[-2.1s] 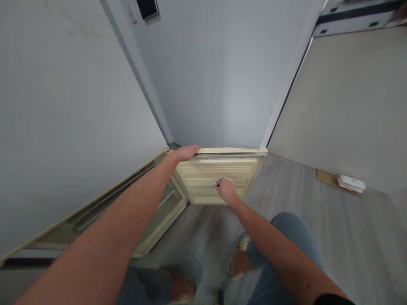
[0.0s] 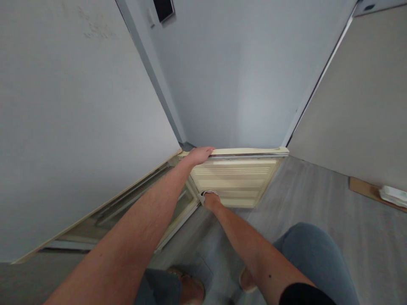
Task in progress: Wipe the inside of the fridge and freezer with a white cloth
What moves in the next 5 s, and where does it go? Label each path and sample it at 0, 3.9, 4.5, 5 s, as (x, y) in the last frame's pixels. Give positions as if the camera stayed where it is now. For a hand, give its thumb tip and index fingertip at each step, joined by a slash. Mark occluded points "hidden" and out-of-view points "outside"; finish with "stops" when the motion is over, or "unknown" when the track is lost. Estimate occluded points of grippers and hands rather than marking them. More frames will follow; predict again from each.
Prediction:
white cloth: (207, 194) (281, 180) (296, 155) (292, 149)
freezer door with ribbed cream lining: (234, 179) (228, 174) (233, 186) (234, 189)
left hand: (211, 150)/(214, 152) (211, 150)/(215, 151) (223, 181)/(229, 173) unknown
right hand: (206, 201)/(204, 197) (271, 187)/(271, 188) (297, 155)/(291, 155) (291, 148)/(284, 150)

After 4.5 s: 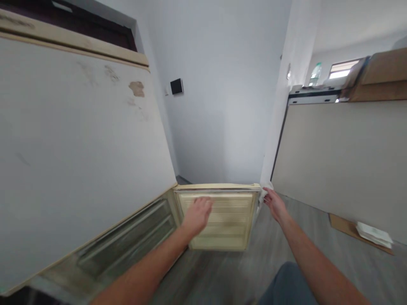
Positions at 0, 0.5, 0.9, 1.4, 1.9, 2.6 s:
white cloth: (266, 190) (262, 184) (261, 193) (247, 234) (211, 274) (163, 294)
freezer door with ribbed cream lining: (219, 218) (220, 221) (220, 233) (210, 260) (184, 295) (134, 282)
right hand: (266, 189)/(264, 189) (261, 184)/(258, 185) (263, 197)/(261, 199) (255, 253)/(250, 250) outside outside/(162, 297)

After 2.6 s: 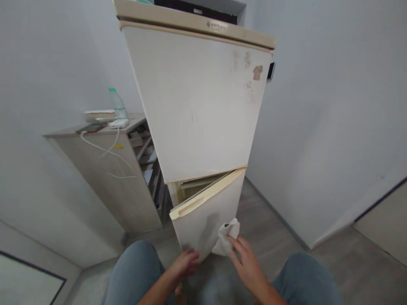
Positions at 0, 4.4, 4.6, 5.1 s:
white cloth: (226, 236) (234, 215) (224, 195) (209, 203)
left hand: (201, 247)/(195, 251) (212, 211)/(217, 212) (216, 193)/(216, 191) (210, 203)/(207, 190)
right hand: (228, 251)/(225, 238) (250, 207)/(245, 203) (232, 194)/(233, 189) (210, 199)/(206, 196)

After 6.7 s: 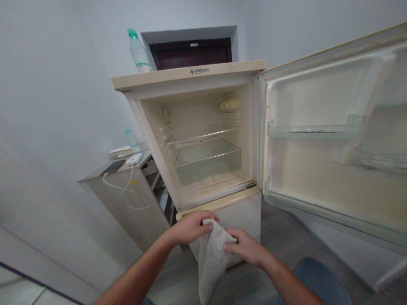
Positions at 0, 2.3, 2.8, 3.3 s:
white cloth: (213, 256) (181, 117) (174, 109) (171, 105)
left hand: (215, 229)/(218, 225) (120, 78)/(129, 82) stops
right hand: (221, 249)/(219, 249) (191, 109)/(187, 108) (178, 103)/(174, 98) (182, 98)/(177, 92)

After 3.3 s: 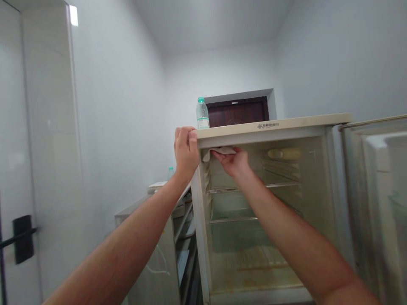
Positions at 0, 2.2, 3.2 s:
white cloth: (221, 152) (239, 152) (259, 150)
right hand: (234, 146)/(230, 140) (247, 146)/(249, 143) (262, 144)/(263, 143)

